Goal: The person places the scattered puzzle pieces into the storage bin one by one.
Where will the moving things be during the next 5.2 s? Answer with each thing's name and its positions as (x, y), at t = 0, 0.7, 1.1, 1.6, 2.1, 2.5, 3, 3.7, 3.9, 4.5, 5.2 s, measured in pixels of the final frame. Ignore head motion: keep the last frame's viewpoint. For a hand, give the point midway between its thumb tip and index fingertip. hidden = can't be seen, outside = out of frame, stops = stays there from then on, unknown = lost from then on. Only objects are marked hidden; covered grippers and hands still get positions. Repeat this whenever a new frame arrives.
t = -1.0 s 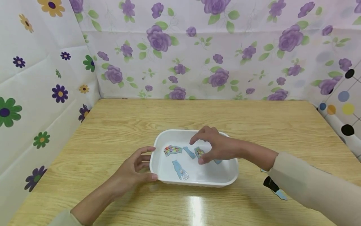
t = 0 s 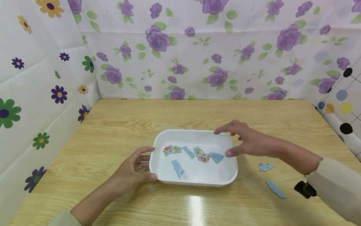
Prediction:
small light blue puzzle piece: (266, 167) (266, 167) (266, 167) (266, 167) (266, 167) (267, 167) (269, 171) (268, 166) (266, 158) (265, 145) (251, 134)
right hand: (217, 142) (241, 142) (246, 145) (254, 157) (260, 166) (265, 167) (266, 168) (265, 164) (264, 158) (264, 145) (251, 133)

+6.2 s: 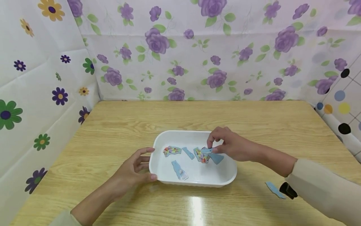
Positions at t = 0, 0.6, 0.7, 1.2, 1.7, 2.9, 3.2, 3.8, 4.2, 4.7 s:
small light blue puzzle piece: (207, 151) (196, 166) (197, 172) stops
right hand: (209, 148) (197, 161) (196, 162) (204, 154) (217, 152) (251, 156) (262, 162) (274, 174) (275, 183) (268, 186)

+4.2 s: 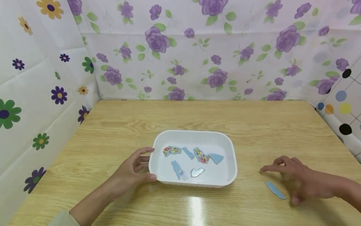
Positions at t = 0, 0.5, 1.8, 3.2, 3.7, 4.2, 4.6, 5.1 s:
long light blue puzzle piece: (276, 191) (276, 191) (276, 192) (274, 174) (273, 166) (269, 158) (256, 152) (234, 152)
right hand: (275, 183) (268, 187) (269, 190) (268, 173) (267, 166) (263, 158) (251, 153) (231, 152)

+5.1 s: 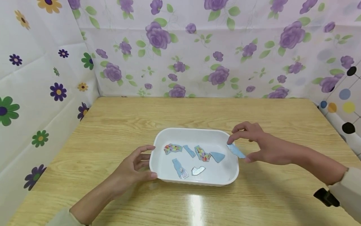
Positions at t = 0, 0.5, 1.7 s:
long light blue puzzle piece: (236, 151) (222, 158) (217, 168)
right hand: (233, 151) (218, 158) (218, 150)

